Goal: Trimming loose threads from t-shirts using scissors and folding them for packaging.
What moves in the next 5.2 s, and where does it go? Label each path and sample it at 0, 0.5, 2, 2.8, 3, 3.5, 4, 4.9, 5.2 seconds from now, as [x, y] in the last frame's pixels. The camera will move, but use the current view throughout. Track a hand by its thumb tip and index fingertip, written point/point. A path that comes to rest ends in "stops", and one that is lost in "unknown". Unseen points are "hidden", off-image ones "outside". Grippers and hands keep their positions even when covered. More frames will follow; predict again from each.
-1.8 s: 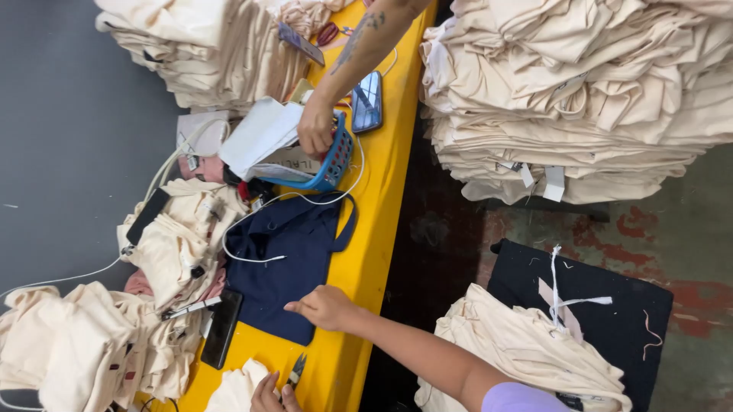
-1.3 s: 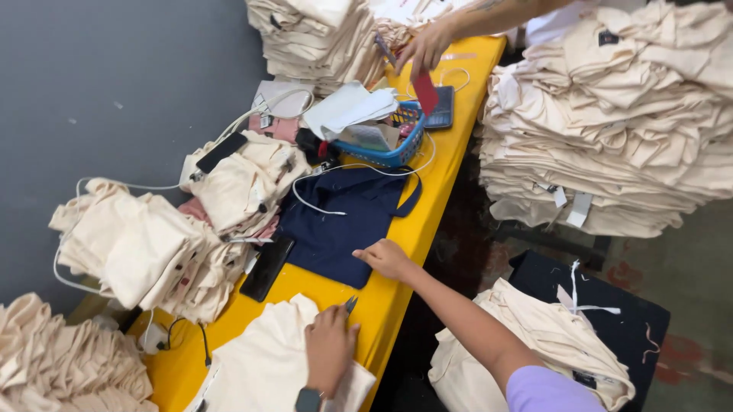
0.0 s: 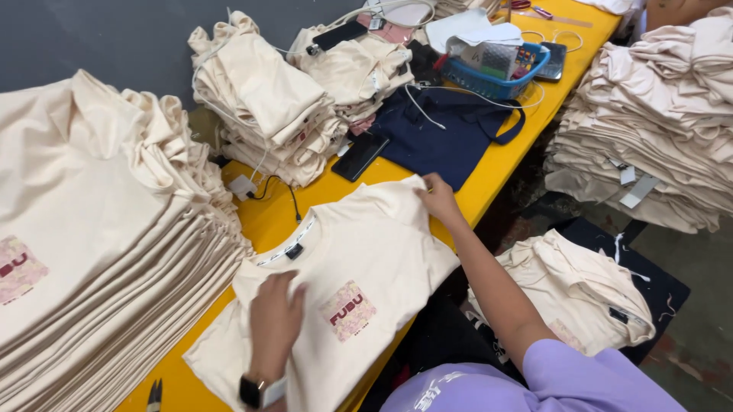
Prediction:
cream FUBU t-shirt: [338, 286] [356, 278] [360, 266] [359, 268] [361, 266] [360, 268] stops
left hand: [301, 286]/[295, 273] [333, 212]/[315, 209] [320, 212]/[291, 196] [322, 211]/[289, 198] [319, 211]/[289, 196] [319, 211]/[288, 197] [320, 209]/[290, 195] [321, 209]/[293, 191] [318, 215]/[298, 191]
right hand: [419, 192]/[423, 178] [413, 193]/[418, 188] [416, 190]/[421, 191] [414, 185]/[424, 186] [427, 184]/[436, 175] [430, 186]/[434, 177] [426, 185]/[420, 174] [421, 182]/[427, 181] [442, 176]/[451, 175]

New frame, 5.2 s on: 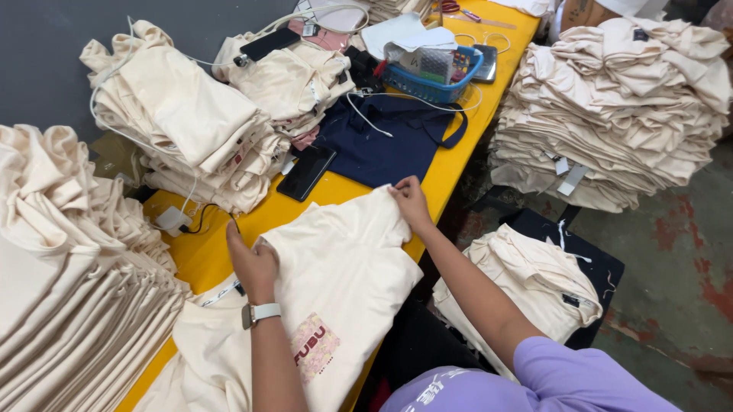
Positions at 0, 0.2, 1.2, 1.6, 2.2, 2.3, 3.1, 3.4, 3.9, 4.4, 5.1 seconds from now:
cream FUBU t-shirt: [312, 298] [283, 311] [285, 338] [282, 335] [278, 339] [280, 339] [279, 348] [282, 335] [278, 330] [277, 354] [254, 353]
left hand: [260, 247]/[233, 223] [329, 234]/[312, 220] [239, 307]/[262, 302] [267, 327]/[260, 311] [243, 335]/[241, 335] [243, 338]/[241, 338] [238, 347]/[237, 334] [267, 326]/[272, 326] [316, 377]/[307, 374] [273, 380]/[268, 360] [250, 388]/[237, 349]
right hand: [390, 188]/[399, 185] [371, 205]/[382, 196] [328, 262]/[314, 259] [359, 237]/[356, 235] [321, 296]/[312, 268] [321, 297]/[312, 270] [306, 282]/[291, 256] [279, 334]/[265, 319] [389, 308]/[391, 305] [371, 298]/[353, 300] [386, 261]/[373, 268]

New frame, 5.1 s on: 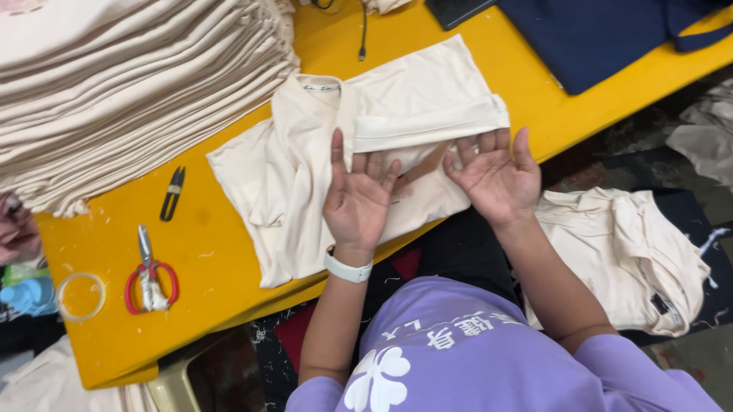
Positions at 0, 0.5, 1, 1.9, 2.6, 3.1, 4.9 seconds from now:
cream FUBU t-shirt: [349, 143] [354, 155] [362, 148] [383, 139] [382, 138] [370, 145] [374, 138]
left hand: [334, 170]/[335, 132] [350, 184]/[373, 148] [400, 191]/[383, 167] [353, 175]/[356, 135] [329, 164]/[327, 135] [369, 199]/[366, 168] unknown
right hand: [525, 131]/[509, 129] [537, 126]/[492, 121] [551, 125]/[518, 170] [536, 142]/[491, 112] [505, 144]/[471, 121] [474, 151]/[460, 145] [273, 154]/[272, 124]

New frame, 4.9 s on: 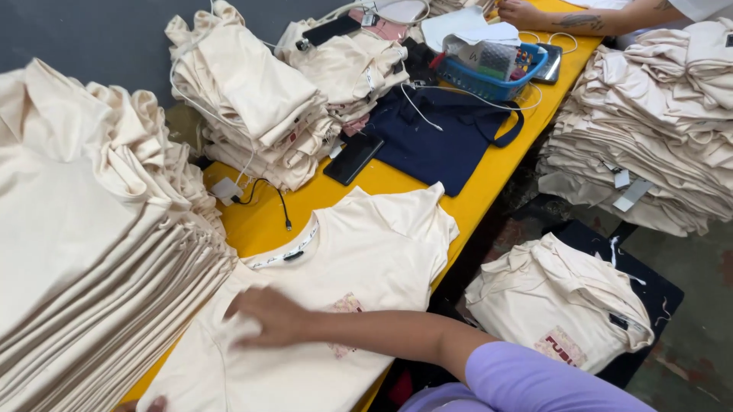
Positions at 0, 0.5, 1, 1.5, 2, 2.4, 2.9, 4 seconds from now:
cream FUBU t-shirt: [321, 292] [327, 308] [336, 312] [347, 299] [339, 305] [341, 307] [340, 313] [335, 309]
black thread snips: outside outside outside outside outside outside outside [346, 399]
right hand: [234, 348]/[226, 319] [237, 388]/[219, 316] [315, 232]/[313, 217] [395, 359]/[386, 368] [370, 315]/[368, 317] [377, 316]/[377, 316] [377, 381]/[358, 356] [379, 374]/[358, 333]

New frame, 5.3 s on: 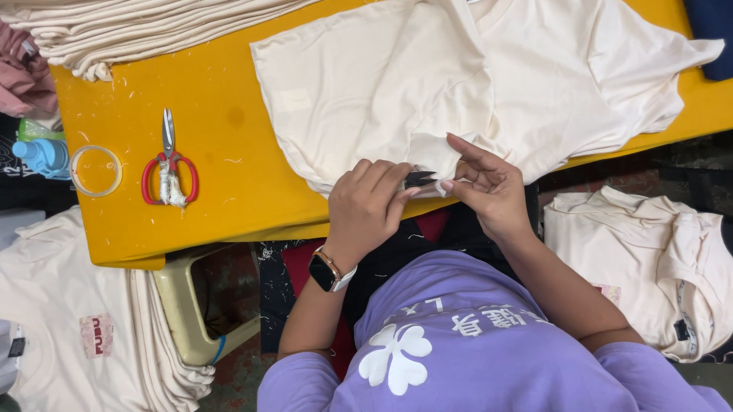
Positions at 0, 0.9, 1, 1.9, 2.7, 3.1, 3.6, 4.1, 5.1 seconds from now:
cream FUBU t-shirt: [464, 92] [467, 91] [467, 90] [468, 94] [448, 101] [451, 96] [471, 88] [478, 89] [484, 96]
black thread snips: [417, 179] [426, 180] [422, 179] [241, 120] [231, 136] [225, 144] stops
left hand: [415, 187]/[410, 168] [423, 188]/[421, 169] [418, 187]/[416, 169] [245, 131]/[233, 124] [375, 189]/[366, 179] [370, 185]/[385, 171] [352, 149]/[357, 100] [358, 165]/[340, 109] [404, 168]/[385, 136]
right hand: [445, 185]/[454, 138] [447, 188]/[456, 142] [447, 187]/[456, 141] [431, 256]/[411, 220] [523, 178]/[533, 166] [503, 156]/[483, 147] [571, 126]/[550, 110] [542, 119]/[507, 104] [590, 111]/[555, 164]

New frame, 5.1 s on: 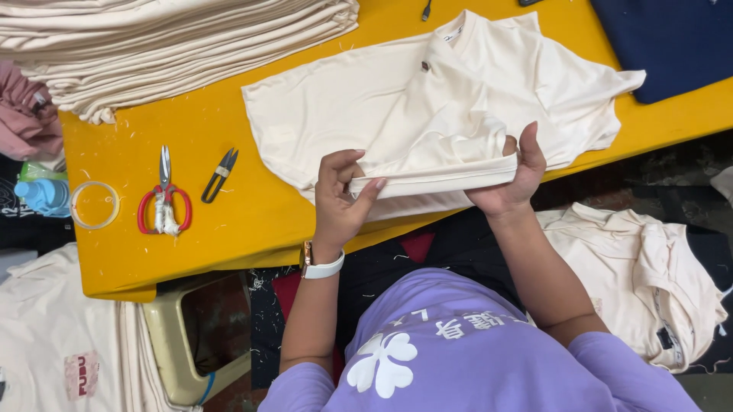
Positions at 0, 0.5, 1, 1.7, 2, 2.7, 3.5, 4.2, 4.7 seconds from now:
cream FUBU t-shirt: [447, 114] [442, 78] [465, 99] [462, 111] [484, 100] [475, 103] [461, 98] [453, 102] [452, 100]
red-handled scissors: [165, 193] [165, 193] [161, 188] outside outside outside [383, 162] [404, 178] [405, 172]
left hand: [382, 178]/[362, 150] outside [172, 210]/[149, 213] [435, 21]/[439, 0] outside [443, 12]/outside [421, 183]/[394, 158] [424, 185]/[411, 177] [425, 180]/[413, 171]
right hand: [536, 123]/[514, 170] [507, 61]/[525, 9] [421, 151]/[436, 133] [454, 164]/[462, 145] [466, 156]/[483, 157] [458, 147]/[456, 124] [426, 170]/[442, 94] [505, 118]/[524, 77] [471, 147]/[482, 120]

